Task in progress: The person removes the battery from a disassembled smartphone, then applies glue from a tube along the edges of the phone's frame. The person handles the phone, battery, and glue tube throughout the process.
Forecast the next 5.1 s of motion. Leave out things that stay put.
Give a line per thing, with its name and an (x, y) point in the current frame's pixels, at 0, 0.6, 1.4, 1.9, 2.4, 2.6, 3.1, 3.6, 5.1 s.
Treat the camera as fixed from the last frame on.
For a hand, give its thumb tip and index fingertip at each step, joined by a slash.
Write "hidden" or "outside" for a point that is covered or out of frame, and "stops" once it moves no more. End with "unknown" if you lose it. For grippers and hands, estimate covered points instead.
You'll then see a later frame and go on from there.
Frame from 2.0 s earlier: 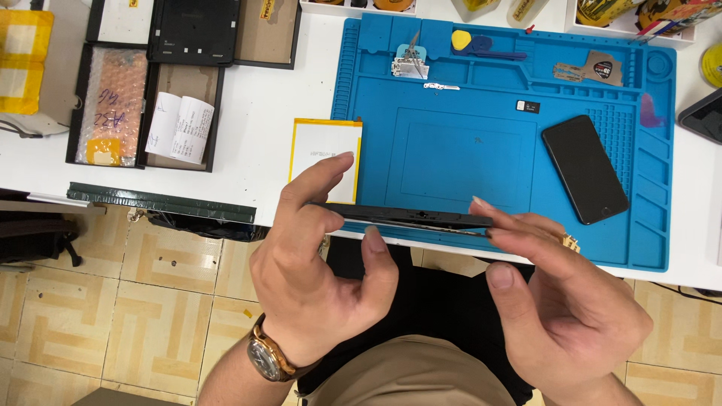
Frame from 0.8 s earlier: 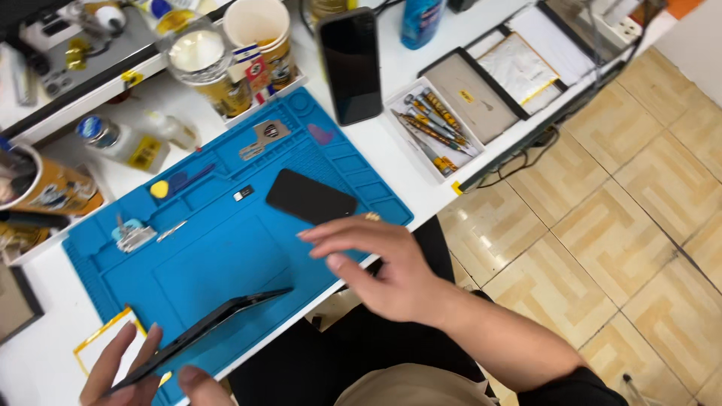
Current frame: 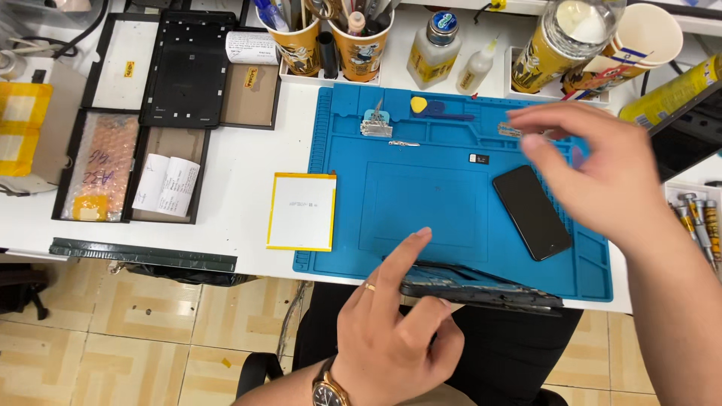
black disassembled phone frame: (474, 289) (468, 297) (416, 315) (428, 319) (419, 319) (415, 308) (414, 283) (408, 279) (410, 271)
yellow glue tube: outside outside outside outside outside outside outside outside (446, 312)
small blue glue cap: hidden outside outside outside outside outside hidden hidden (388, 318)
left hand: (434, 314)/(438, 316) (463, 318)/(432, 261) (389, 291)/(387, 263) (377, 300)/(385, 277) (415, 352)/(424, 325) (407, 344)/(416, 326) (406, 322)/(422, 293) (382, 311)/(420, 282) (419, 333)/(411, 307)
right hand: (526, 143)/(513, 133) (364, 160)/(351, 147) outside unknown

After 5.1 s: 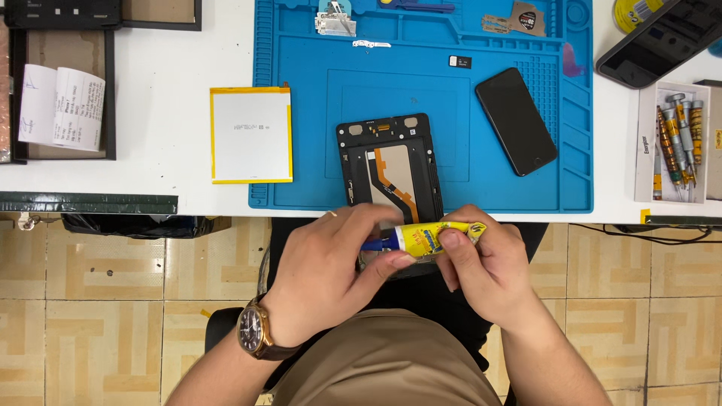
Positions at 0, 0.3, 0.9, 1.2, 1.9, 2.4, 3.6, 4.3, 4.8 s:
black disassembled phone frame: (390, 192) (390, 192) (390, 192) (390, 192) (390, 192) (393, 201) (444, 116) (434, 116) (427, 122)
yellow glue tube: (434, 237) (458, 283) (436, 339) (458, 328) (542, 235) (538, 233) (599, 169) (540, 200) (533, 188)
small blue glue cap: (371, 245) hidden hidden hidden (313, 137) stops
left hand: (406, 260)/(395, 234) (430, 321)/(391, 297) (404, 305)/(367, 317) (389, 322)/(388, 324) (325, 193)/(323, 158) (381, 257)/(390, 246) (388, 135)/(406, 135) (396, 159)/(388, 151) (391, 159)/(385, 161)
right hand: (449, 240)/(439, 249) (457, 292)/(417, 276) (407, 353)/(411, 309) (443, 349)/(422, 303) (563, 234)/(516, 223) (562, 231)/(512, 224) (601, 174)/(537, 144) (492, 238)/(491, 132) (491, 225)/(484, 119)

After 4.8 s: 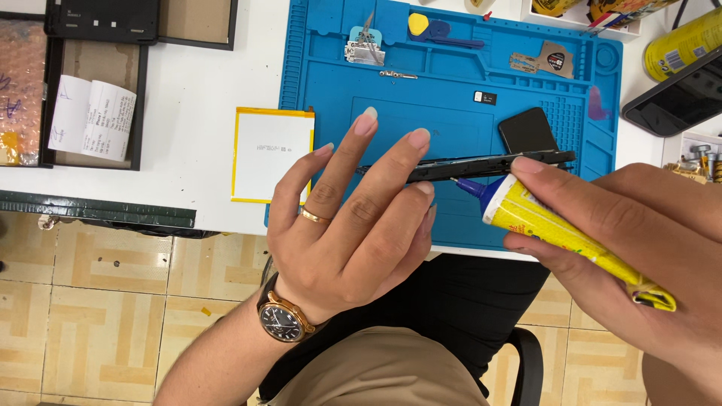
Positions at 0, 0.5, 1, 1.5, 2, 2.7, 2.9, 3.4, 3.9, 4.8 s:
black disassembled phone frame: (468, 168) (465, 170) (464, 172) (463, 172) (462, 169) (466, 166) (466, 167) (474, 168) (481, 147) (486, 116)
yellow glue tube: (564, 235) (537, 247) (570, 245) (562, 241) (614, 227) (628, 227) (616, 231) (644, 234) (672, 194) (653, 155)
left hand: (427, 200)/(421, 202) (440, 217)/(371, 217) (434, 209)/(403, 206) (417, 203)/(402, 197) (407, 191)/(399, 188) (401, 179)/(391, 180) (400, 183)/(387, 181) (397, 188)/(396, 186) (389, 166)/(384, 156) (388, 139)/(390, 124)
right hand: (519, 269)/(521, 164) (498, 279)/(504, 177) (532, 268)/(540, 174) (525, 264)/(526, 173) (579, 256)/(582, 170) (586, 243)/(607, 165) (572, 237)/(593, 166) (592, 247)/(620, 170) (615, 211)/(622, 143) (611, 170)/(621, 113)

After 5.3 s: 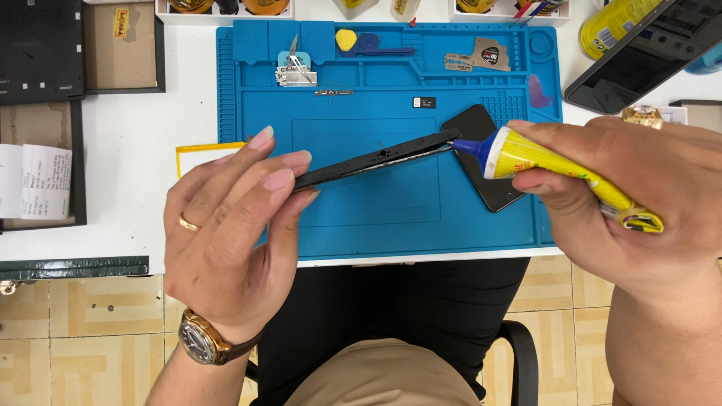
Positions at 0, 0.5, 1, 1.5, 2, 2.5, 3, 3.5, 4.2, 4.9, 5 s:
black disassembled phone frame: (370, 161) (374, 161) (363, 162) (308, 150) (323, 236) (299, 240) (358, 236) (375, 241) (386, 243) stops
yellow glue tube: (558, 171) (564, 173) (524, 184) (477, 158) (496, 239) (403, 239) (430, 284) (445, 308) (450, 318) (476, 285) (480, 280)
left hand: (300, 189)/(289, 182) (303, 187)/(291, 185) (295, 185)/(276, 181) (287, 179)/(201, 123) (286, 259)/(298, 213) (321, 293)/(221, 212) (353, 242)/(273, 215) (345, 246)/(300, 231) (326, 253)/(310, 240) (345, 254)/(304, 238) (346, 258)/(305, 235)
right hand: (522, 190)/(529, 124) (529, 187)/(546, 131) (511, 200)/(516, 155) (495, 164)/(448, 169) (503, 262)/(432, 212) (384, 270)/(370, 206) (395, 298)/(401, 245) (403, 319)/(413, 259) (413, 328)/(433, 268) (449, 288)/(466, 250) (454, 284)/(470, 248)

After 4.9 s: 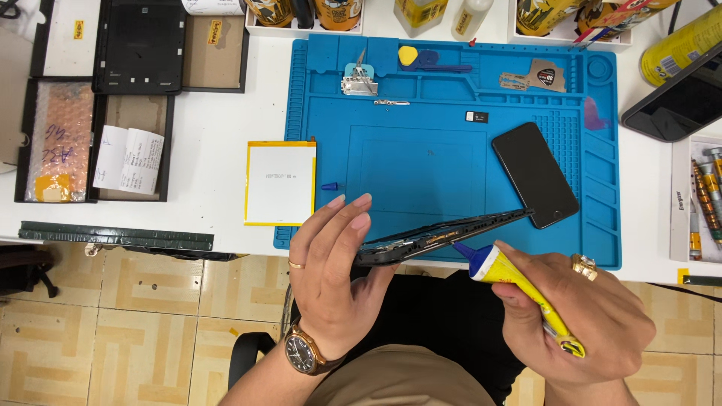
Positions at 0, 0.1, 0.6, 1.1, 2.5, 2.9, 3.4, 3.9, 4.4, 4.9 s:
black disassembled phone frame: (434, 237) (434, 237) (432, 233) (428, 233) hidden (424, 255) (437, 257) (443, 257) (433, 257) (421, 245)
yellow glue tube: (521, 290) (526, 286) (539, 271) (551, 262) (572, 266) (573, 288) (555, 280) (568, 282) (576, 277) (615, 273)
left hand: (394, 249)/(363, 226) (395, 252)/(364, 224) (395, 253)/(356, 224) (394, 250)/(347, 223) unknown
right hand: (494, 290)/(513, 256) (498, 287)/(517, 255) (522, 274)/(530, 243) (535, 264)/(538, 239) (589, 281)/(532, 261) (560, 295)/(548, 267) (534, 289)/(530, 259) (542, 291)/(550, 261) (553, 283)/(554, 259) (617, 285)/(584, 261)

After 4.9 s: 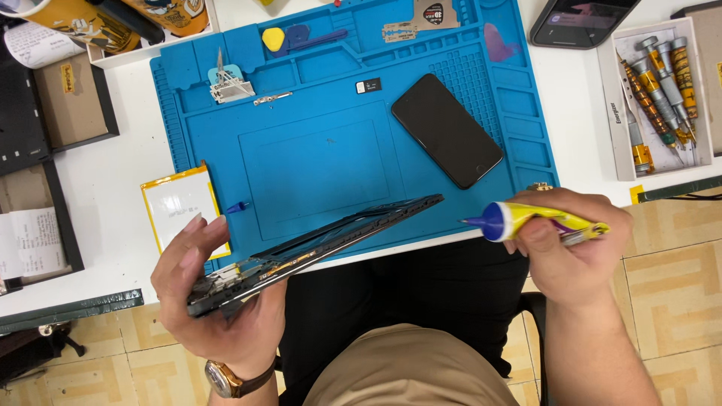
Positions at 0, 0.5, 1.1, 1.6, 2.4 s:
black disassembled phone frame: (314, 251) (307, 251) (300, 235) (310, 235) (321, 244)
yellow glue tube: (536, 221) (665, 309) (544, 243) (531, 285) (393, 297)
left hand: (278, 249)/(195, 266) (283, 267)/(184, 255) (290, 255)/(183, 254) (302, 255)/(200, 255) (301, 262)/(227, 262)
right hand: (533, 236)/(508, 212) (663, 311)/(666, 283) (556, 265)/(552, 209) (483, 306)/(491, 233) (358, 305)/(375, 252)

